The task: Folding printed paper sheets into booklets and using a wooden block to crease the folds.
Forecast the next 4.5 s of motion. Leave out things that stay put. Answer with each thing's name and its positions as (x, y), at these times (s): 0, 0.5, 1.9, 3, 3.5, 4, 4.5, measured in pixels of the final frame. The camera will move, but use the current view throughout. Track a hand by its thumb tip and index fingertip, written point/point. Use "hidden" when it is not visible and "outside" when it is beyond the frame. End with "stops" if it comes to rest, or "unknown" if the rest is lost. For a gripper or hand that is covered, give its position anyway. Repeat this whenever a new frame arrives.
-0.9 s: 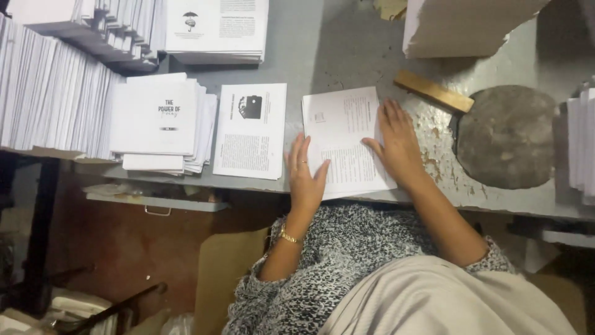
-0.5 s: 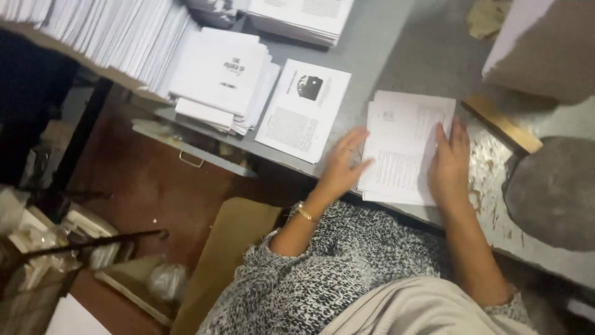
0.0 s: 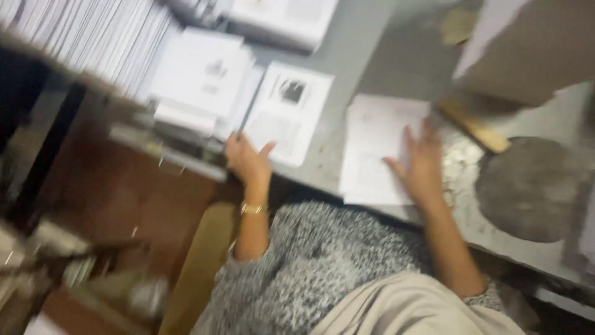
folded printed sheet with black illustration: (287, 114) (289, 111) (376, 159) (361, 154) (364, 154) (361, 156) (406, 146)
left hand: (273, 145)/(242, 134) (266, 135)/(252, 128) (335, 172)/(329, 157) (330, 167)/(325, 155) (343, 163)/(345, 167) (351, 178)/(324, 142) (407, 203)/(415, 170)
right hand: (383, 157)/(406, 128) (379, 159)/(402, 128) (389, 203)/(393, 184) (405, 183)/(447, 149) (373, 209)/(383, 176) (362, 215)/(379, 174) (455, 184)/(444, 180)

